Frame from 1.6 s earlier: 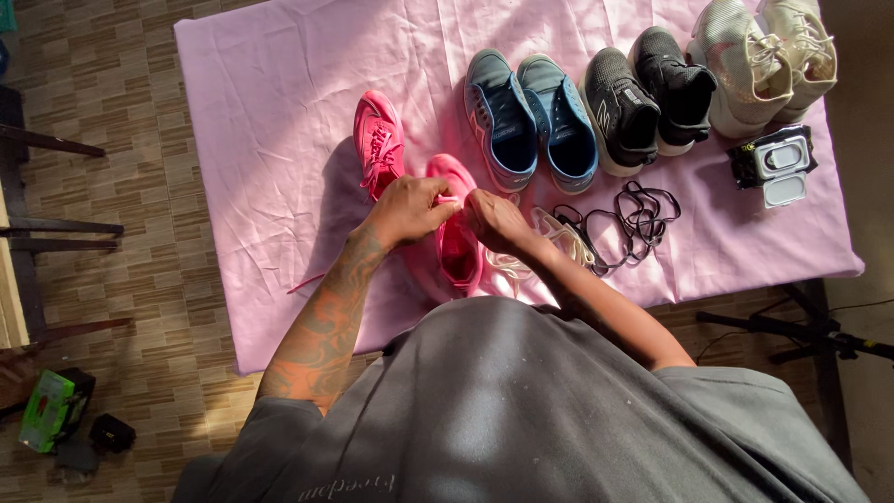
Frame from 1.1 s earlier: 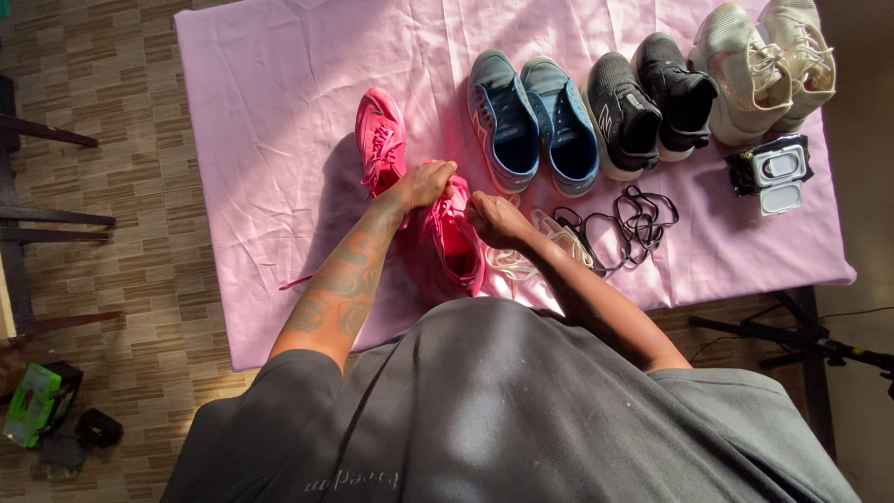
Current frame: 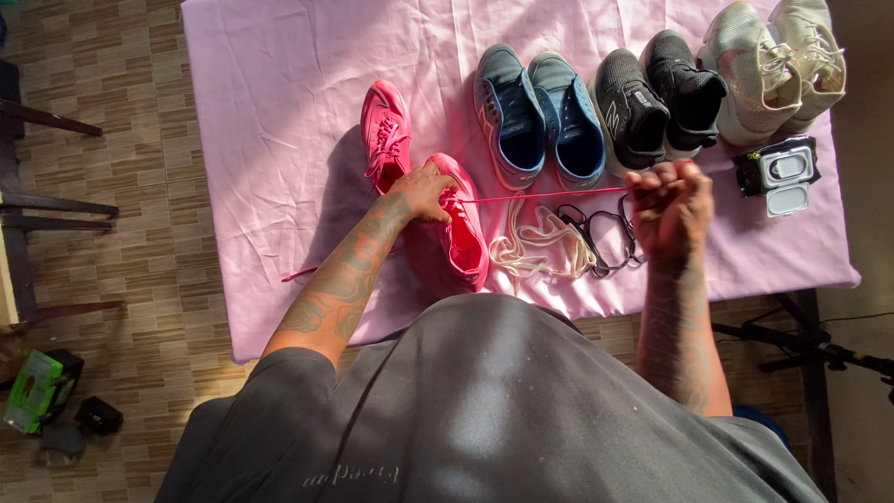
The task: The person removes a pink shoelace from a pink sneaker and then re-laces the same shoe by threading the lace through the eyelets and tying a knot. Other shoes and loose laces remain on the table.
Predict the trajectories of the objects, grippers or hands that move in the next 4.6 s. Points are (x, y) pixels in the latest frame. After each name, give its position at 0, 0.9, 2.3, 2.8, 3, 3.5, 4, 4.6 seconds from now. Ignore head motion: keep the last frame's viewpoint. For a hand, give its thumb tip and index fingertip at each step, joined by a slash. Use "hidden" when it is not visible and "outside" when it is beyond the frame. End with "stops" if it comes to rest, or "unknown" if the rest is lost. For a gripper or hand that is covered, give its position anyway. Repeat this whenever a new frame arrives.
pink shoelace: (486, 200) (456, 203) (458, 202) (461, 204) (464, 204) (458, 205) stops
left hand: (446, 226)/(455, 187) (445, 193)/(444, 190) (445, 196)/(440, 186) (453, 221)/(451, 184) (451, 215)/(450, 184) (451, 219)/(438, 196) (441, 211)/(437, 205) (412, 217)/(405, 227)
right hand: (688, 161)/(682, 173) (465, 201)/(472, 198) (473, 202)/(484, 205) (480, 209)/(488, 214) (489, 209)/(498, 221) (473, 209)/(485, 213) (476, 213)/(489, 218) (513, 205)/(523, 221)

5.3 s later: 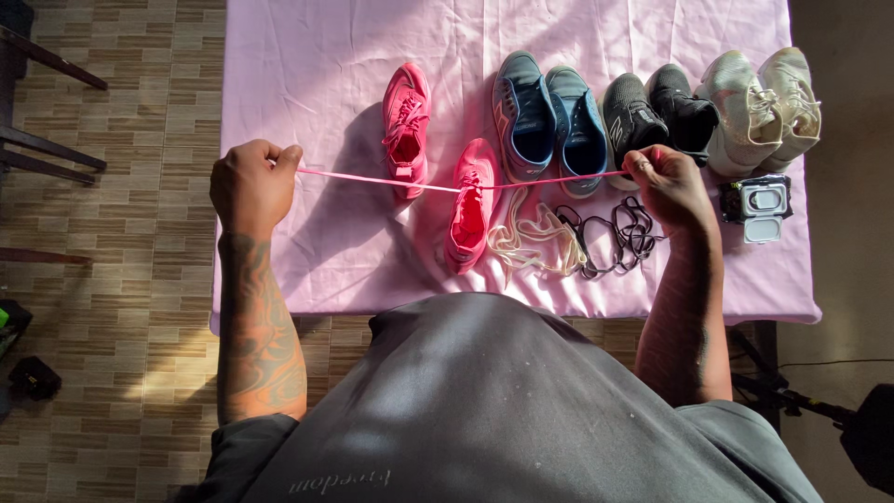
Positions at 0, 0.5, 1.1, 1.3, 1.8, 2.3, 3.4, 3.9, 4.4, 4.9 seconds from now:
pink shoelace: (469, 187) (472, 190) (468, 188) (467, 190) (467, 187) (468, 194) (468, 198) (466, 203) stops
left hand: (301, 148)/(285, 162) (431, 198)/(418, 199) (467, 212)/(453, 205) (462, 206)/(452, 202) (458, 201)/(453, 205) (449, 201)/(450, 204) (459, 207)/(459, 213) (459, 214)/(453, 217) (458, 216)/(453, 213) (460, 216)/(455, 207)
right hand: (628, 155)/(625, 169) (668, 104)/(655, 109) (492, 189)/(493, 189) (539, 191)/(544, 194) (484, 184)/(484, 185) (470, 199)/(470, 206) (470, 203)/(482, 193) (469, 207)/(482, 198) (468, 208)/(477, 197) (467, 210)/(469, 205)

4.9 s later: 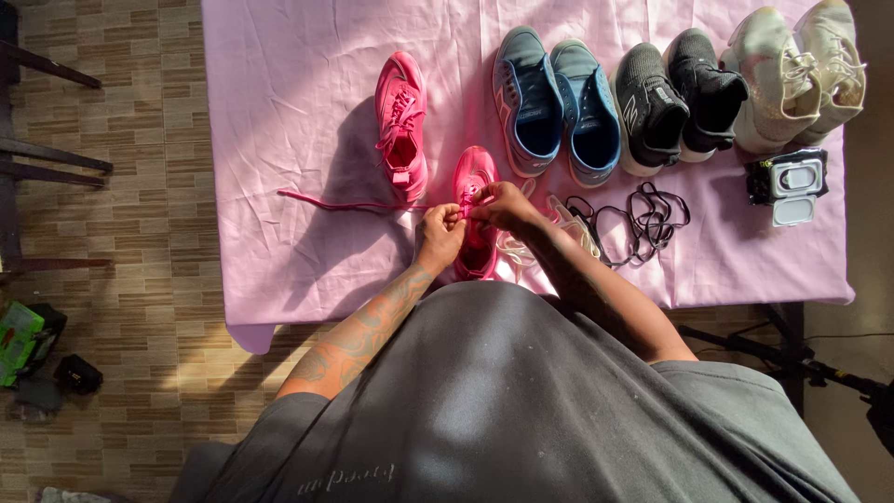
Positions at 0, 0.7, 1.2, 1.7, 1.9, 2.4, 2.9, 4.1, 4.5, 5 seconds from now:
pink shoelace: (468, 207) (464, 203) (456, 213) (454, 213) (454, 214) (455, 208) (443, 211) (473, 209) (481, 206) (483, 207)
left hand: (463, 217)/(458, 206) (449, 218)/(443, 215) (342, 256)/(338, 259) (274, 295)/(261, 302) (279, 298)/(266, 304) (438, 222)/(444, 202) (364, 205)/(357, 223) (475, 195)/(479, 192) (483, 194)/(483, 190) (482, 202)/(480, 196)
right hand: (470, 212)/(472, 205) (473, 190)/(481, 196) (490, 183)/(491, 172) (483, 217)/(496, 196) (470, 241)/(493, 205) (483, 237)/(491, 206) (484, 240)/(493, 208) (475, 219)/(502, 203) (475, 222)/(494, 195) (474, 230)/(496, 200)

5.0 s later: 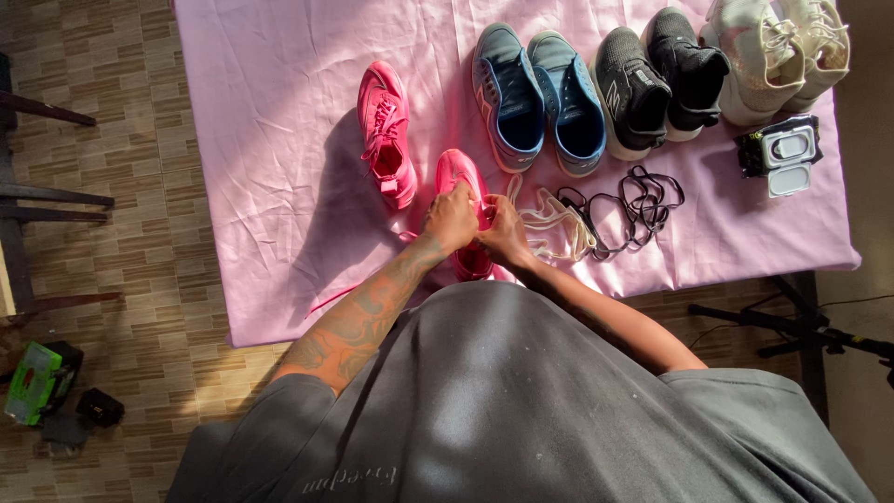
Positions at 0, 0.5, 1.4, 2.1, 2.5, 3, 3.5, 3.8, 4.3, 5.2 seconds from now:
left hand: (472, 204)/(471, 198) (454, 201)/(457, 203) (466, 199)/(465, 196) (465, 202)/(462, 196) (466, 202)/(464, 198) (469, 203)/(470, 200) (463, 204)/(469, 203) (468, 204)/(472, 203) stops
right hand: (468, 232)/(488, 200) (467, 215)/(481, 202) (475, 214)/(479, 207) (473, 233)/(483, 201) (477, 222)/(482, 207) (484, 219)/(486, 214) stops

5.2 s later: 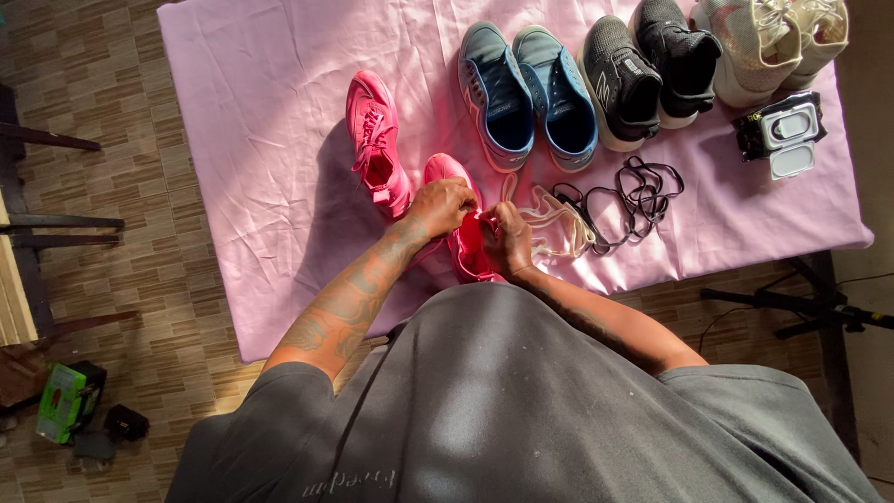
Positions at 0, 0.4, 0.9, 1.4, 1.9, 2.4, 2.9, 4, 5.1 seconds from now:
left hand: (470, 208)/(473, 206) (469, 211)/(470, 205) (462, 212)/(465, 203) (460, 214)/(463, 204) (458, 217)/(458, 202) (453, 217)/(454, 199) (452, 219)/(447, 198) (446, 211)/(439, 216) (467, 225)/(442, 214)
right hand: (482, 221)/(487, 216) (475, 222)/(488, 217) (472, 221)/(477, 216) (470, 219)/(476, 224) (510, 213)/(521, 225) (581, 183)/(586, 181) (502, 210)/(505, 206) (522, 211)/(526, 202) (478, 230)/(481, 223)

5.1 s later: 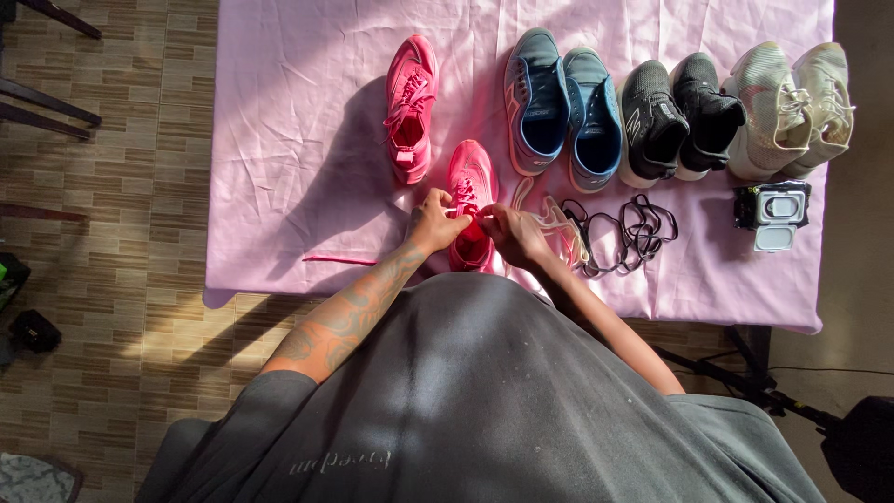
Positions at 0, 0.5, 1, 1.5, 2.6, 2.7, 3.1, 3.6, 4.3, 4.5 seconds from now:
left hand: (468, 217)/(446, 200) (445, 203)/(435, 204) (269, 113)/(277, 119) (458, 227)/(437, 213) (472, 216)/(455, 199) (474, 219)/(457, 202) (479, 222)/(462, 209) (477, 222)/(461, 207) (463, 215)/(463, 209) (467, 218)/(466, 211)
right hand: (482, 221)/(486, 216) (520, 209)/(511, 204) (745, 174)/(719, 174) (630, 166)/(622, 159) (475, 213)/(477, 219) (476, 212)/(480, 220) (480, 213)/(483, 217) (474, 210)/(477, 216) stops

